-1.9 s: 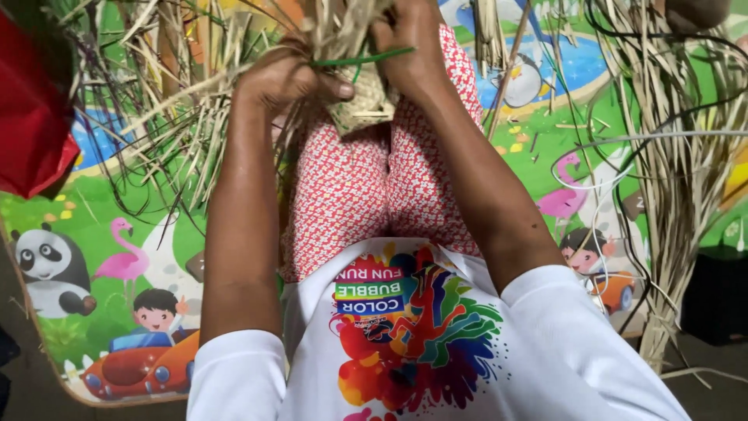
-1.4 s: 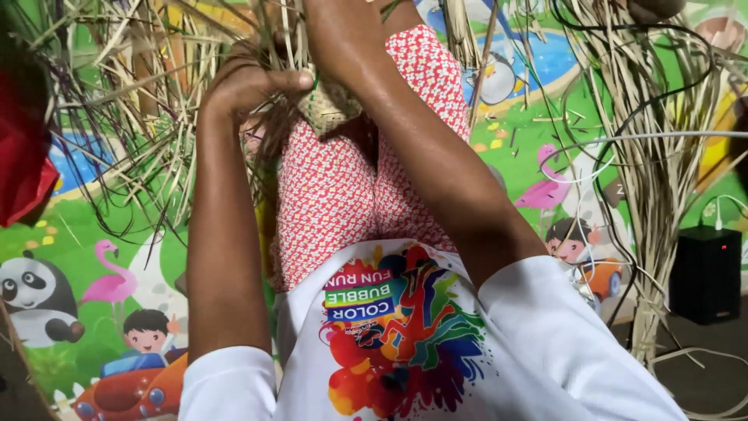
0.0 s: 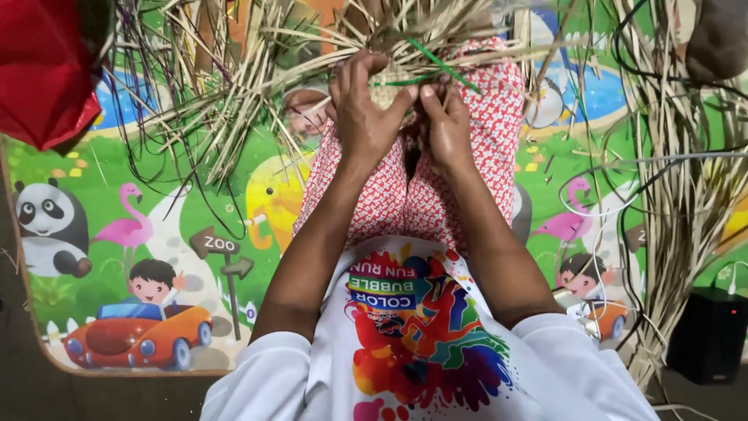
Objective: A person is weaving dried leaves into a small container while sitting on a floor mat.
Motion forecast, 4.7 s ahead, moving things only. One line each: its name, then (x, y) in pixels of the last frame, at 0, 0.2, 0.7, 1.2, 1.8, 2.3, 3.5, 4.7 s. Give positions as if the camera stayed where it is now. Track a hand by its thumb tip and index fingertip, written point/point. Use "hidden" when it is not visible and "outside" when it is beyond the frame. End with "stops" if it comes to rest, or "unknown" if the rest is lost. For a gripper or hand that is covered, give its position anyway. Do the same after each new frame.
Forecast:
small woven leaf container: (394, 94) (391, 94) (400, 98) (401, 100) (390, 103) (390, 100) (388, 111) (389, 112)
green leaf strip: (407, 82) (403, 80) (395, 79) (412, 74) (394, 67) (413, 30) (365, 106) (373, 108)
thin wooden stick: (446, 96) (444, 91) (435, 114) (476, 103) (465, 92) (462, 91) (459, 92) (455, 94)
left hand: (409, 94)/(384, 66) (404, 88)/(376, 59) (378, 81)/(374, 76) (378, 81)/(376, 81) (306, 132)/(265, 114) (145, 89)/(42, 79) (381, 105)/(392, 53) (393, 99)/(395, 86)
right hand: (426, 93)/(422, 93) (420, 106)/(420, 87) (474, 91)/(440, 87) (437, 98)/(448, 91) (437, 89)/(442, 87) (435, 87)/(441, 82) (430, 94)/(437, 86) (436, 80)/(445, 67)

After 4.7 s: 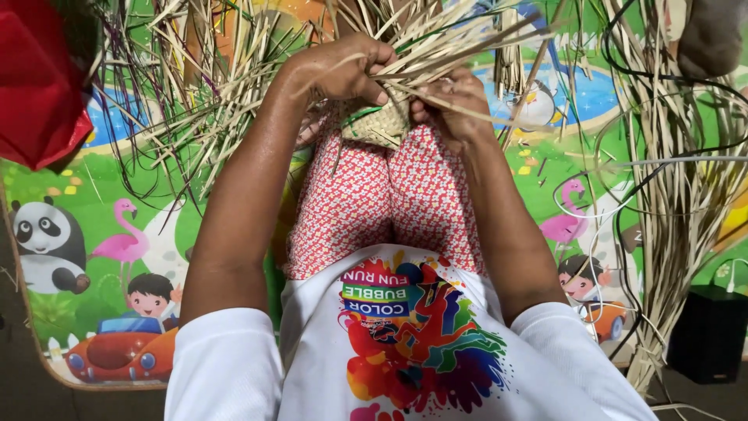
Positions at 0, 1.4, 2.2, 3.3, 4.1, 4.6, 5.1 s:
green leaf strip: (362, 112) (304, 108) (259, 149) (390, 106) (346, 115) (345, 116) (351, 110)
thin wooden stick: (444, 96) hidden hidden (439, 85) (429, 71) stops
left hand: (382, 103)/(383, 90) (354, 109)/(357, 87) (2, 231)/outside (363, 121)/(367, 117) (336, 125)/(335, 127) (334, 124)/(335, 124) (352, 110)/(350, 113)
right hand: (423, 83)/(434, 69) (399, 84)/(407, 82) (395, 89)/(405, 94) (391, 93)/(411, 98) (403, 82)/(407, 89) (407, 80)/(409, 82) (412, 84)/(411, 82)

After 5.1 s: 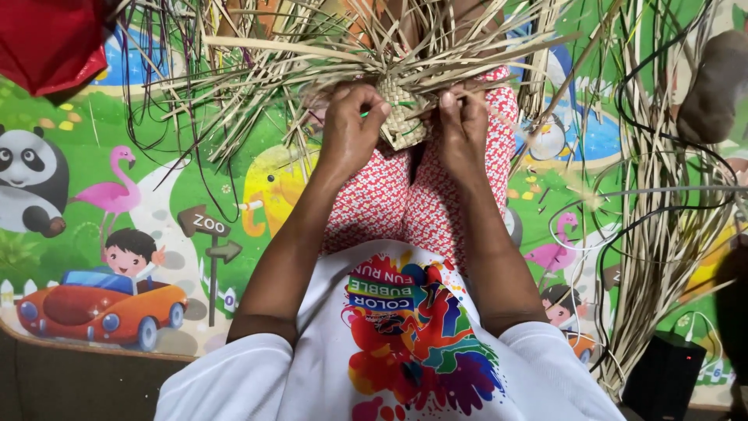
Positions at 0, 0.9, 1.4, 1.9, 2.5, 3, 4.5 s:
small woven leaf container: (402, 113) (417, 111) (410, 122) stops
green leaf strip: (383, 109) (440, 98) (419, 115) (440, 108) (448, 108) (432, 111) (464, 100)
thin wooden stick: (465, 92) (480, 112) (471, 130) (505, 105) (507, 111) hidden (472, 112)
left hand: (384, 109)/(381, 111) (414, 109)/(394, 16) (411, 112)/(421, 79) (416, 115)/(408, 104) (422, 114)/(394, 100) (424, 113)/(401, 100) (426, 125)/(413, 96)
right hand: (449, 97)/(448, 95) (476, 111)/(487, 91) (463, 132)/(461, 123) (501, 96)/(500, 98) (505, 99)/(504, 105) (460, 113)/(465, 115) (456, 106)/(462, 103)

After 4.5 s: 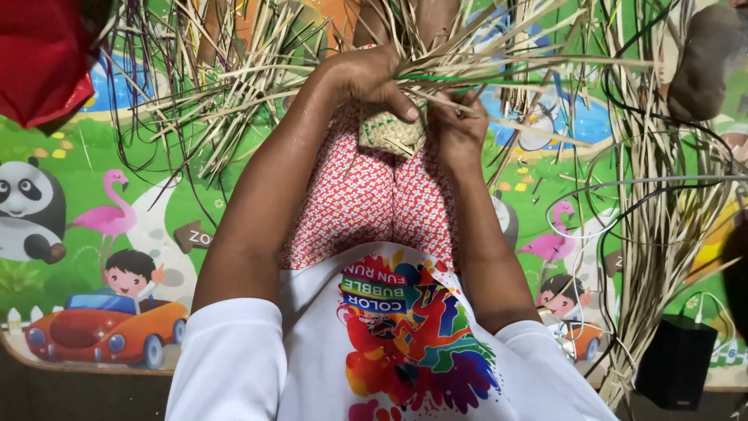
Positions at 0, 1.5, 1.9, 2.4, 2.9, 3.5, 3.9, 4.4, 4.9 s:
green leaf strip: (444, 94) (413, 95) (412, 95) (417, 95) (430, 201) (432, 202) (440, 197) (456, 197) (439, 184)
thin wooden stick: (453, 105) (459, 98) (459, 97) (455, 101) (461, 102) (468, 101) (473, 93) (456, 82) (452, 74)
left hand: (408, 121)/(393, 94) (383, 101)/(383, 74) (381, 99)/(385, 92) (385, 97)/(389, 84) (390, 114)/(382, 100) (384, 116)/(383, 97) (384, 120)/(392, 109) (387, 112)/(379, 86) (335, 132)/(342, 105)
right hand: (437, 101)/(443, 97) (452, 94)/(459, 87) (461, 90)/(466, 85) (453, 96)/(456, 92) (459, 100)/(468, 94) (448, 97)/(451, 96) (446, 88)/(449, 86) (435, 85)/(443, 78) (434, 77)/(439, 72)

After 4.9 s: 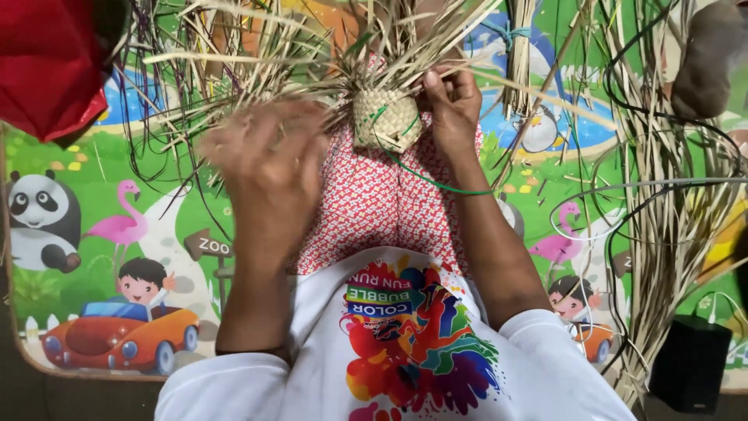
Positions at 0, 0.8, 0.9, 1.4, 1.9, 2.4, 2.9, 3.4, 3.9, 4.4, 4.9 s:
green leaf strip: (435, 184) (323, 131) (300, 137) (349, 127) (383, 109) (375, 117) (371, 119) (366, 114) (386, 99) (406, 92) (425, 85)
thin wooden stick: (446, 74) (446, 77) (443, 78) (444, 86) (452, 85) (451, 86) (449, 89) (441, 90) (408, 84) (409, 90) (568, 46)
left hand: (330, 137)/(335, 110) (146, 235)/(144, 220) (55, 256)/(53, 242) (112, 268)/(75, 246) (380, 123)/(378, 116) (365, 132)/(366, 129) (359, 131)/(362, 130) (359, 127)/(363, 125) (371, 111)/(372, 106) (391, 98)/(367, 54) (382, 97)/(383, 78)
right hand: (429, 77)/(434, 72) (423, 80)/(426, 77) (420, 80)/(424, 78) (418, 86)/(424, 84) (428, 85)/(432, 82) (435, 83)/(438, 78) (436, 83)/(438, 78) (441, 85)/(440, 78) (397, 94)/(394, 89) (405, 90)/(407, 91) (527, 84)/(527, 82)

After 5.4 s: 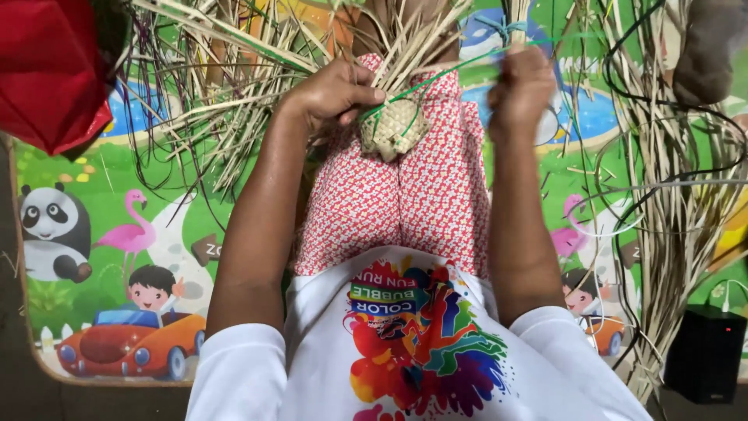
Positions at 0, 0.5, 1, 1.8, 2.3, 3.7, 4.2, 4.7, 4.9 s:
small woven leaf container: (392, 126) (386, 122) (385, 115) (386, 113) (387, 116) (379, 122) (378, 121) (382, 134) (372, 136)
green leaf strip: (435, 77) (416, 85) (400, 90) (402, 90) (401, 91) (426, 82) (414, 74) (414, 72) (413, 67)
thin wooden stick: (528, 47) (439, 81) hidden hidden hidden (417, 116) (413, 117) (409, 118) (403, 124)
left hand: (380, 98)/(374, 104) (344, 92)/(340, 67) (368, 121)/(356, 115) (378, 115)/(358, 84) (374, 110)/(362, 89) (383, 96)/(376, 82) (365, 100)/(367, 83) (373, 129)/(353, 87) (389, 120)/(367, 101)
right hand: (517, 47)/(506, 72) (412, 87)/(414, 95) (430, 76)/(424, 81) (431, 82)/(427, 85) (417, 87)/(416, 89) (410, 87)/(410, 85) (422, 80)/(423, 81) (418, 91)/(400, 98) (396, 112)/(382, 127)

